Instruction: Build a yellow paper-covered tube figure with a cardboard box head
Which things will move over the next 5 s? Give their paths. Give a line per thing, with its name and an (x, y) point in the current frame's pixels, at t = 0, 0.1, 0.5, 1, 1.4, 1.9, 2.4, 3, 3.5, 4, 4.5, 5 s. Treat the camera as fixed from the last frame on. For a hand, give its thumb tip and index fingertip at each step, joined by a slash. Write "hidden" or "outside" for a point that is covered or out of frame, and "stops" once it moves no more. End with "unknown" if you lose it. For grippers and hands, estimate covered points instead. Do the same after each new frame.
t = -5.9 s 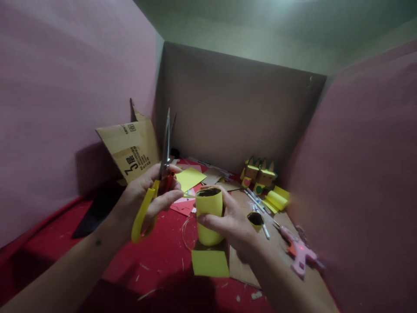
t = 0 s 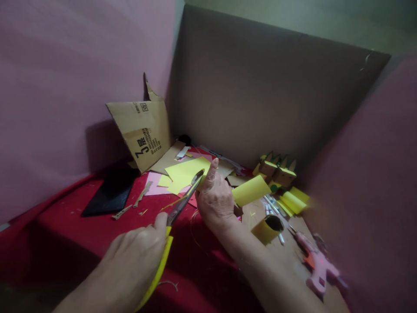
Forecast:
scissors with yellow and red handles: hidden (171, 221) (173, 220) (176, 219) (177, 215) (172, 180) (181, 203) stops
yellow tube figure with cardboard box head: (238, 194) (239, 193) (238, 192) (237, 191) (238, 190) (234, 184) (239, 185) (236, 177) (229, 192) (226, 195) stops
short yellow paper-covered tube: (267, 230) (267, 230) (267, 230) (267, 230) (267, 230) (267, 230) (267, 230) (267, 230) (275, 233) (243, 225) stops
right hand: (206, 180)/(220, 161) (207, 180)/(220, 161) (207, 180)/(218, 162) (208, 180)/(213, 163) (205, 180)/(209, 161) (233, 156)/(241, 142) (259, 155)/(254, 160) (297, 193)/(295, 186) (259, 235)/(260, 222) (232, 229)/(235, 210) (229, 231)/(234, 209) (247, 236)/(244, 210)

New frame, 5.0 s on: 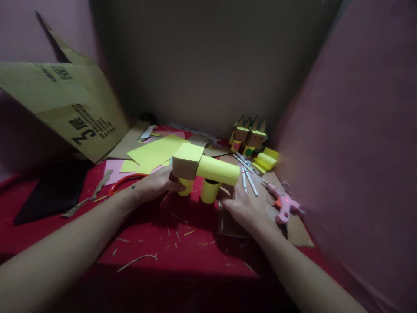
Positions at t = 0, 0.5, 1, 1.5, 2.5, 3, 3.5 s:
yellow tube figure with cardboard box head: (197, 168) (194, 167) (192, 166) (192, 166) (198, 160) (205, 168) (206, 167)
short yellow paper-covered tube: (210, 190) (209, 190) (210, 189) (211, 189) (228, 192) stops
left hand: (184, 188)/(194, 171) (185, 191)/(192, 174) (187, 192)/(192, 174) (187, 193)/(191, 175) (184, 189)/(192, 175) (193, 193)/(200, 176) (194, 195)/(200, 178)
right hand: (219, 198)/(214, 176) (213, 193)/(224, 163) (206, 196)/(211, 177) (206, 195)/(211, 176) (247, 176)/(256, 160) unknown

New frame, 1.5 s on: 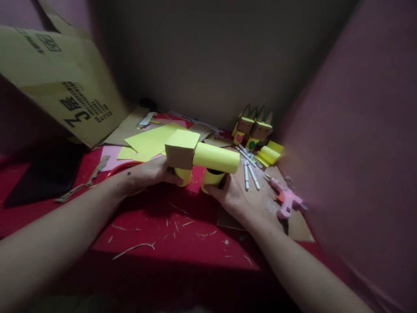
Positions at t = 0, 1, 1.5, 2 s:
yellow tube figure with cardboard box head: (193, 156) (199, 149) (206, 158) (207, 158)
short yellow paper-covered tube: (212, 180) (231, 183) stops
left hand: (187, 183)/(191, 165) (183, 179)/(192, 164) (192, 183)/(200, 166) (193, 185)/(200, 169)
right hand: (207, 186)/(212, 166) (252, 168)/(262, 150) unknown

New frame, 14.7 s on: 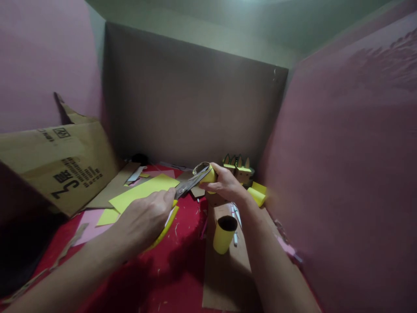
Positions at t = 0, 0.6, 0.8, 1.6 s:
scissors with yellow and red handles: (175, 197) (175, 199) (174, 200) (169, 204)
right hand: (200, 186)/(201, 175) (198, 185)/(201, 176) (197, 186)/(201, 175) (197, 189)/(193, 172)

